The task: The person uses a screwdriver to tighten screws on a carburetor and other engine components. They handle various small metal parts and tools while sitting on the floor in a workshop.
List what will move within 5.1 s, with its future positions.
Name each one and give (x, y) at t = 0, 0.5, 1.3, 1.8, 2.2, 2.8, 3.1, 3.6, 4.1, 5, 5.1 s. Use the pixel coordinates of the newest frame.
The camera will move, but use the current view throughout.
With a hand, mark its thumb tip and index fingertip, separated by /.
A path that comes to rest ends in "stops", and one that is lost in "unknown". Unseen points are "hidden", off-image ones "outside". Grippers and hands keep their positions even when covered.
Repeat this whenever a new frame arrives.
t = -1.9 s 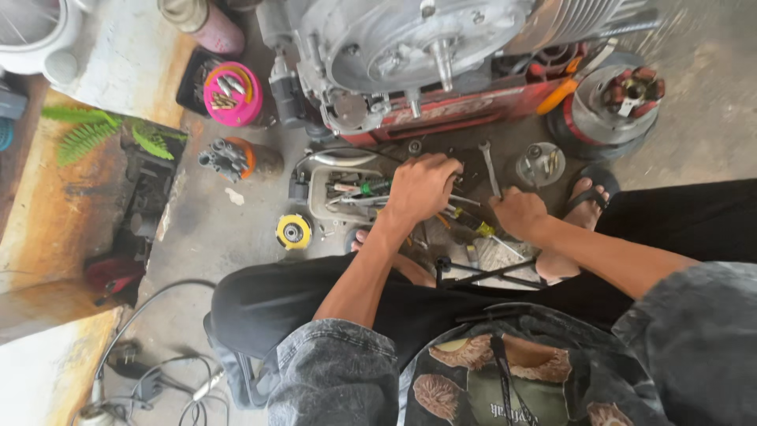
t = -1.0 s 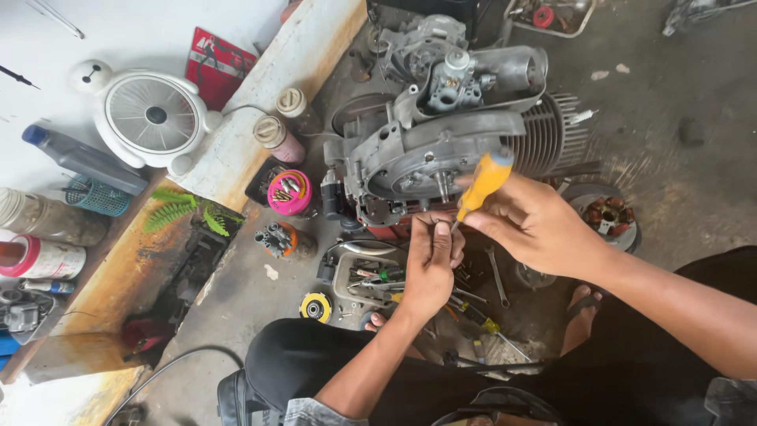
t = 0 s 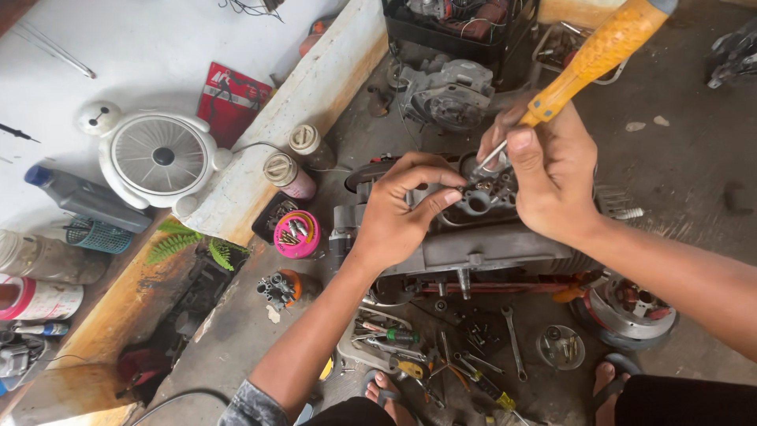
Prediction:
yellow-handled screwdriver: (565, 85) (552, 108) (530, 105) (524, 113) (523, 120) (508, 121) (507, 116) (503, 119) (502, 118) (506, 126) (506, 127)
left hand: (458, 192)/(461, 185) (461, 197)/(468, 188) (460, 195)/(466, 181) (459, 194)/(467, 186) (455, 190)/(465, 186) (448, 185)/(469, 189) (463, 196)/(476, 187) (477, 187)/(477, 172) (479, 193)/(479, 174) (474, 188)/(480, 180) (476, 190)/(482, 180)
right hand: (520, 139)/(506, 125) (504, 160)/(491, 141) (490, 168)/(477, 146) (485, 172)/(474, 154) (482, 177)/(477, 161) (479, 172)/(473, 161) (479, 164)/(478, 154) (473, 170)/(477, 160) (488, 166)/(479, 158) (492, 169)/(478, 170) (482, 170)/(475, 169)

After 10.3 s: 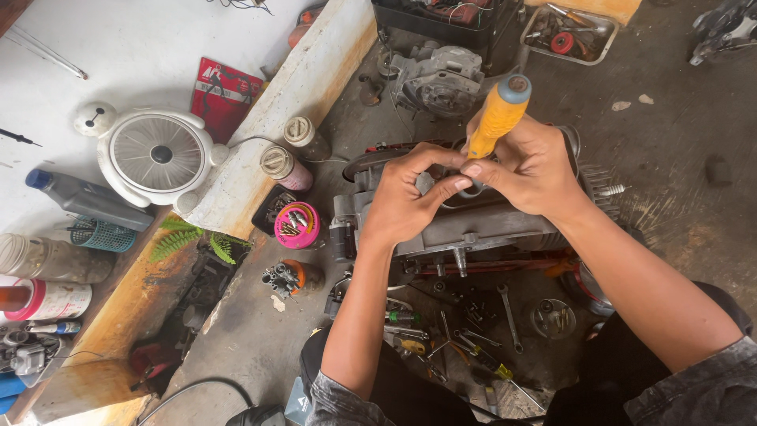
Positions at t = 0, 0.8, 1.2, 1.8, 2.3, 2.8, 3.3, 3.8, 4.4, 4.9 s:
right hand: (472, 162)/(464, 140) (473, 159)/(465, 143) (476, 159)/(466, 143) (469, 159)/(465, 136) (472, 161)/(464, 142) (477, 165)/(467, 150) (472, 159)/(460, 154) (477, 157)/(465, 149) (469, 159)/(468, 153) (501, 152)/(464, 128)

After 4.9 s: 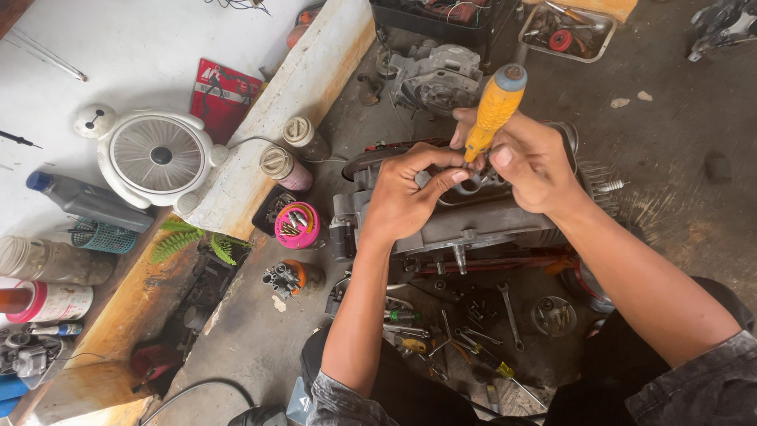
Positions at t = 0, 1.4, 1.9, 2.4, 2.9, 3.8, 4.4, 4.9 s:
left hand: (467, 173)/(468, 158) (466, 171)/(471, 161) (454, 170)/(462, 157) (528, 109)/(535, 52) (501, 121)/(511, 85) (497, 152)/(480, 127) (476, 156)/(471, 119) (485, 160)/(472, 115)
right hand: (498, 148)/(461, 125) (482, 148)/(465, 129) (477, 154)/(474, 129) (486, 149)/(486, 148) (473, 153)/(475, 156) (476, 145)/(461, 153) (466, 152)/(461, 155) (462, 153)/(457, 151)

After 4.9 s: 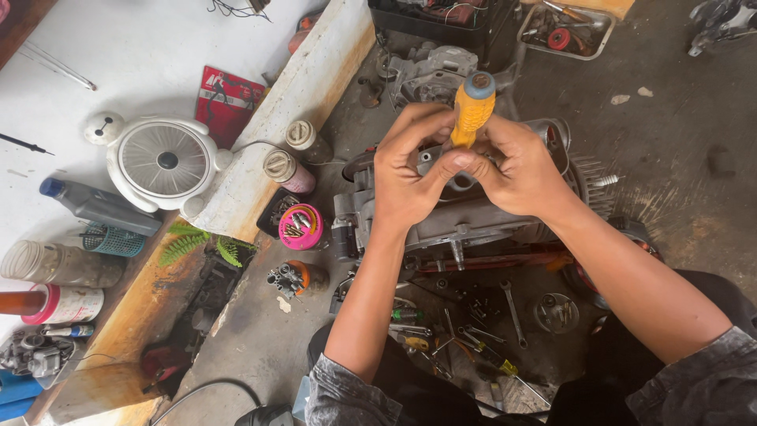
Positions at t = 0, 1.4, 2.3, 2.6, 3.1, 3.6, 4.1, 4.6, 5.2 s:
yellow-handled screwdriver: (471, 114) (469, 115) (628, 62) (611, 86) (579, 99) (594, 105) (590, 123) (582, 142) (562, 115)
left hand: (475, 154)/(461, 111) (510, 96)/(483, 118) (447, 155)/(461, 129) (443, 168)/(461, 148) (422, 164)/(445, 140) (419, 161)/(442, 142) (420, 162)/(443, 145) (419, 165)/(437, 146) (418, 187)/(424, 162)
right hand: (453, 149)/(449, 147) (477, 153)/(484, 164) (575, 107)/(566, 74) (562, 135)/(563, 90) (565, 129)/(547, 117) (548, 126)/(552, 109) (534, 131)/(548, 123) (530, 138)/(553, 136) (518, 133)/(536, 122)

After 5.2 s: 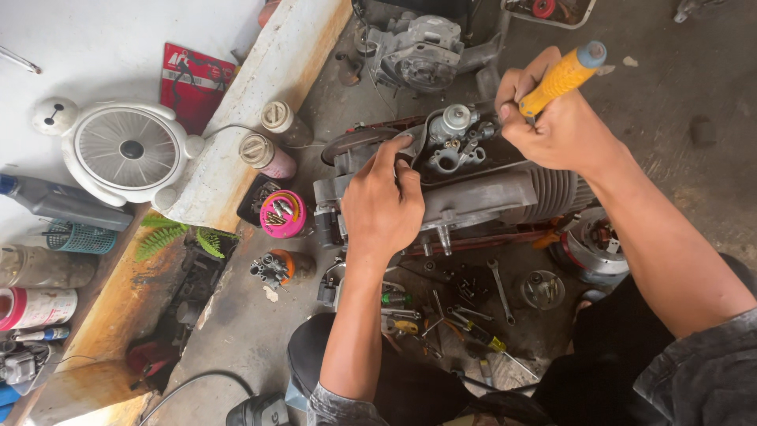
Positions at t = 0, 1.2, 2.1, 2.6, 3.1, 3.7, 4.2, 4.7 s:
yellow-handled screwdriver: (554, 85) (551, 73) (538, 68) (545, 67) (530, 81) (529, 83) (531, 81) (537, 57)
left hand: (401, 169)/(407, 142) (542, 86)/(586, 34) (543, 88)/(565, 28) (565, 87)/(589, 30) (523, 88)/(566, 36) (540, 79)/(540, 41) (526, 82)/(545, 39) (545, 77)/(545, 37)
right hand: (506, 107)/(526, 93) (502, 113)/(494, 101) (512, 123)/(515, 116) (505, 123)/(496, 119) (503, 130)/(516, 118) (512, 134)/(507, 132) (511, 133)/(518, 133) (521, 168)/(510, 136)

